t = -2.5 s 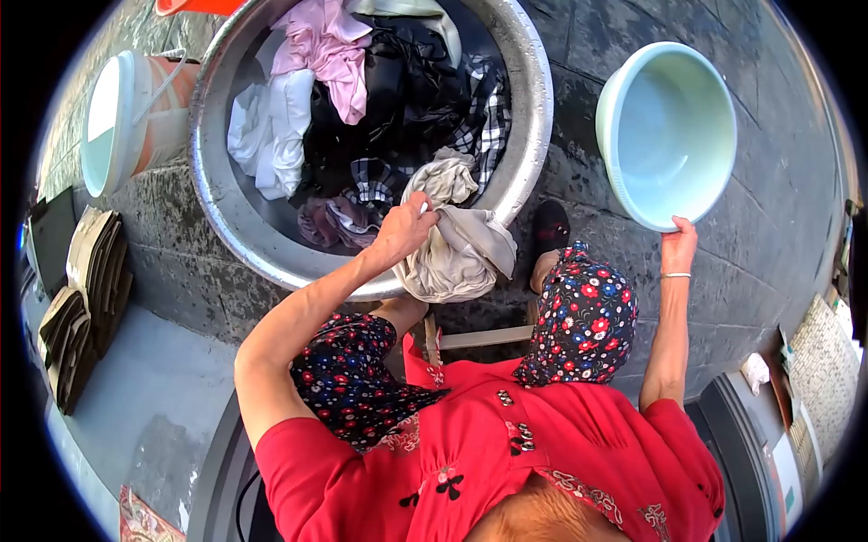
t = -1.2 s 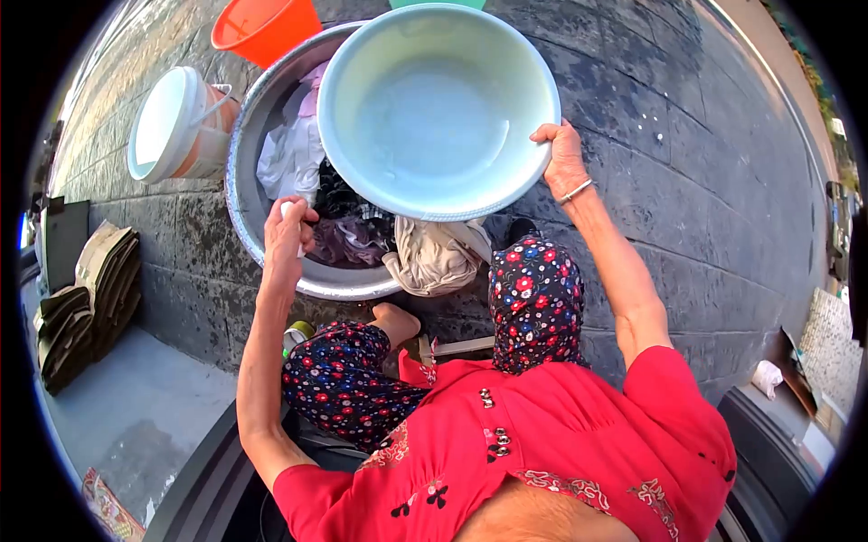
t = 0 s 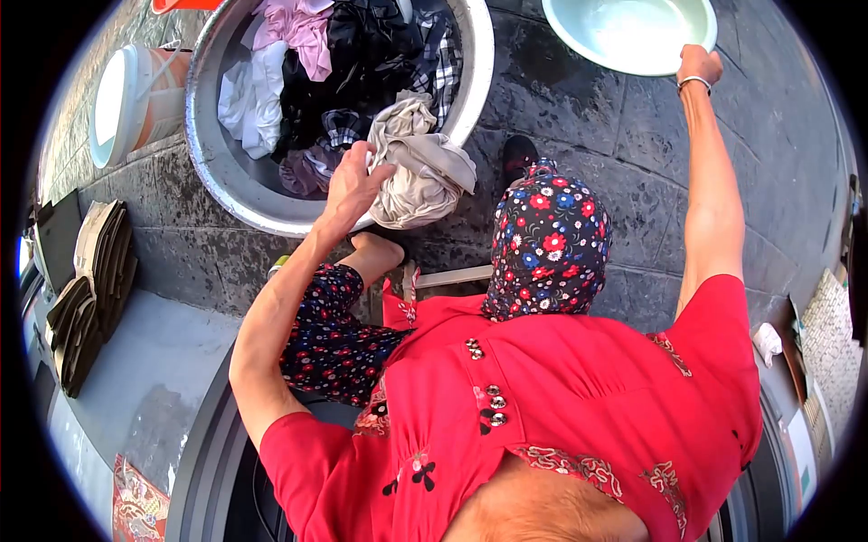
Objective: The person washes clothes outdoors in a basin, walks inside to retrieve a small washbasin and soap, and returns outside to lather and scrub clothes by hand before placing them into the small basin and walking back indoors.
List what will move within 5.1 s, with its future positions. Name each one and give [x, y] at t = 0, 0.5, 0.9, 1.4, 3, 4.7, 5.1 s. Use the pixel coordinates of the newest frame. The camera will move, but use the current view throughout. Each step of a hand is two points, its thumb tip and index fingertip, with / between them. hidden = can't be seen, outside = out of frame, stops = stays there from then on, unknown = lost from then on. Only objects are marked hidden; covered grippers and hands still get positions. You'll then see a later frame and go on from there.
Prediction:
light blue plastic washbasin: [631, 20] [566, 77] [573, 86] stops
beige garment: [418, 165] [419, 172] [301, 378] [235, 194] [434, 183] [655, 44] [398, 58]
small white soap bar: [369, 159] [404, 157] [260, 237] [544, 91] hidden hidden [352, 108]
left hand: [390, 167]/[368, 150] [436, 163]/[433, 153] [324, 237]/[305, 224] [532, 213]/[516, 40] outside [473, 56]/[461, 42] [325, 34]/[339, 23]
right hand: [687, 50]/[692, 51] [587, 138]/[584, 135] [599, 93]/[580, 85] [438, 35]/[361, 9] outside unknown

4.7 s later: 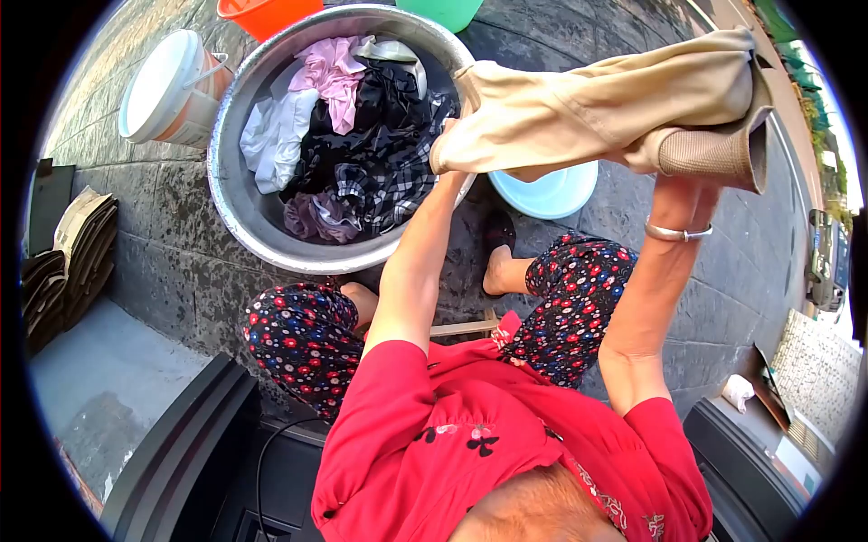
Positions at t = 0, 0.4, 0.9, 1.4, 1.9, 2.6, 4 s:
beige garment: [610, 111] [448, 111] [391, 154] [392, 191] [415, 185] [577, 160] [561, 224]
left hand: [477, 132]/[469, 120] [410, 78]/[418, 75] [358, 134]/[346, 120] [373, 156]/[384, 152] [411, 136]/[428, 126] [503, 168]/[495, 175] [601, 292]/[596, 284]
right hand: [713, 109]/[704, 80] [524, 130]/[510, 118] [429, 116]/[401, 124] [371, 152]/[382, 140] [418, 138]/[419, 124] [652, 134]/[648, 125] [582, 225]/[571, 199]

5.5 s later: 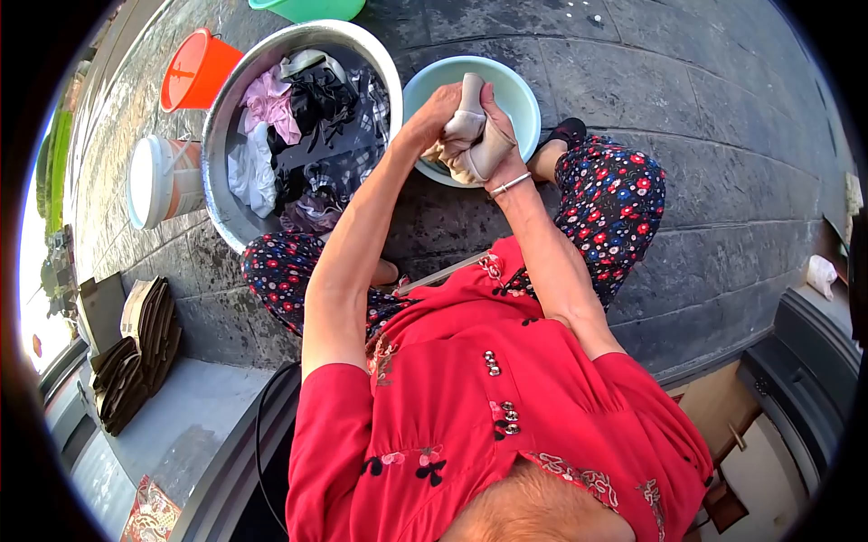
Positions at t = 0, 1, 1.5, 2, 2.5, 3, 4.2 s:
beige garment: [465, 133] [461, 148] [479, 139] [469, 123] [488, 115] [488, 128] [462, 115]
left hand: [466, 81]/[475, 89] [465, 90]/[457, 101] [472, 102]/[464, 113] [392, 77]/[388, 89] [492, 147]/[486, 122] [484, 98]/[467, 116] [421, 99]/[426, 95]
right hand: [499, 90]/[461, 101] [473, 97]/[465, 109] [480, 92]/[470, 104] [518, 84]/[489, 82] [510, 89]/[492, 94] [497, 88]/[468, 92] [462, 90]/[459, 75]

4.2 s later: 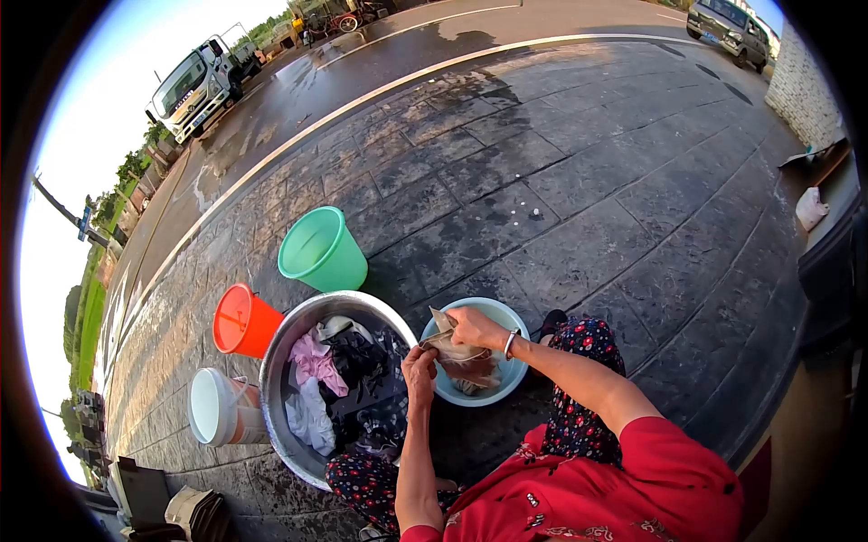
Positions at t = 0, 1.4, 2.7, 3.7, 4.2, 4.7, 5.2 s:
small white soap bar: hidden [444, 379] [423, 382] hidden hidden hidden hidden
left hand: [432, 352]/[434, 348] [437, 347]/[431, 349] [421, 346]/[423, 340] [439, 292]/[443, 306] [420, 297]/[420, 315] [450, 289]/[447, 290] [427, 304]/[439, 303]
right hand: [454, 339]/[449, 329] [448, 316]/[440, 300] [444, 302]/[432, 304] [451, 296]/[448, 308] [433, 316]/[430, 331] [449, 287]/[433, 300] [449, 285]/[433, 300]

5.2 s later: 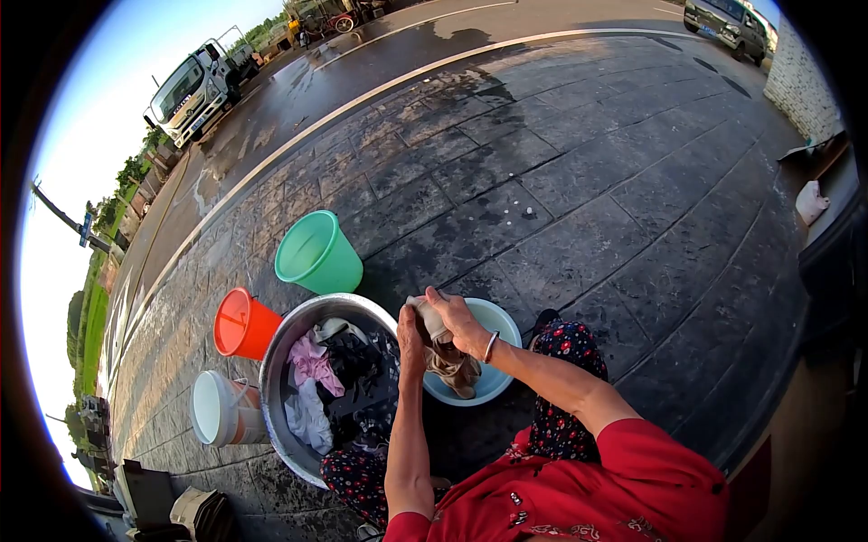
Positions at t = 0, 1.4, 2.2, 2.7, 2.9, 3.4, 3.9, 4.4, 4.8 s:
beige garment: [443, 346] [465, 348] [446, 348] [450, 352] [458, 361] [450, 349] [450, 335] [452, 328] [425, 328]
small white soap bar: hidden hidden hidden [404, 319] [419, 309] hidden hidden hidden hidden
left hand: [411, 308]/[424, 306] [444, 304]/[450, 315] [411, 288]/[411, 296] [411, 309]/[409, 304] [422, 301]/[417, 294] [414, 285]/[421, 286] [403, 302]/[410, 302] [428, 305]/[430, 299] [391, 304]/[401, 300]
right hand: [430, 290]/[416, 304] [444, 277]/[443, 297] [419, 296]/[408, 307] [419, 305]/[424, 308] [420, 310]/[427, 313] [426, 293]/[423, 311] [439, 286]/[440, 297] [441, 272]/[440, 295] [412, 309]/[416, 307]

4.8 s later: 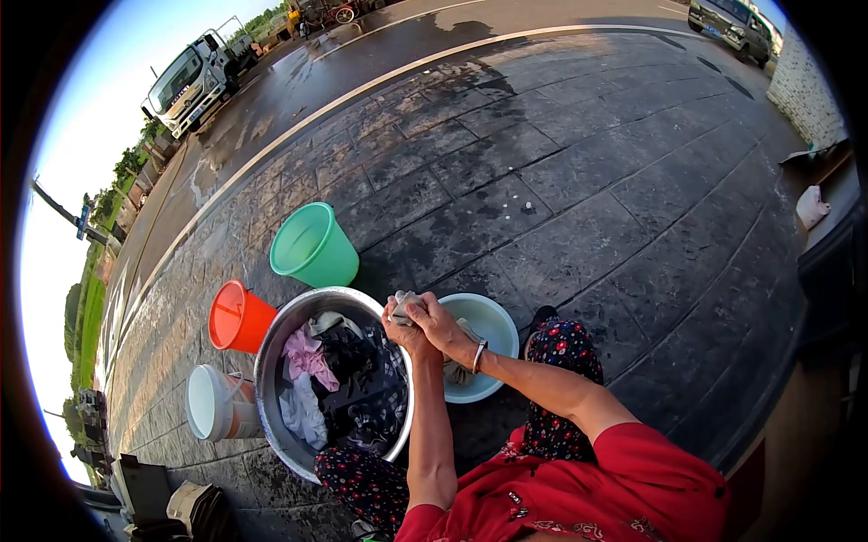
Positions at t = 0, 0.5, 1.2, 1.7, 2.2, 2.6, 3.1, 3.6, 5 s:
beige garment: [420, 325] [434, 346] [461, 336] [458, 353] [437, 338] [447, 355] [445, 353] [432, 340] [471, 303]
small white soap bar: hidden hidden hidden [413, 302] hidden hidden hidden hidden [449, 364]
left hand: [385, 300]/[396, 296] [397, 303]/[405, 303] [437, 292]/[442, 304] [434, 293]/[435, 305] [412, 307]/[415, 303] [422, 291]/[426, 310] [423, 289]/[426, 303] [400, 302]/[407, 308] [439, 339]/[431, 336]
right hand: [407, 307]/[412, 304] [411, 301]/[416, 298] [441, 275]/[437, 289] [439, 286]/[439, 303] [435, 275]/[437, 296] [432, 289]/[431, 310] [429, 296]/[429, 307] [436, 288]/[434, 297] [462, 279]/[461, 264]

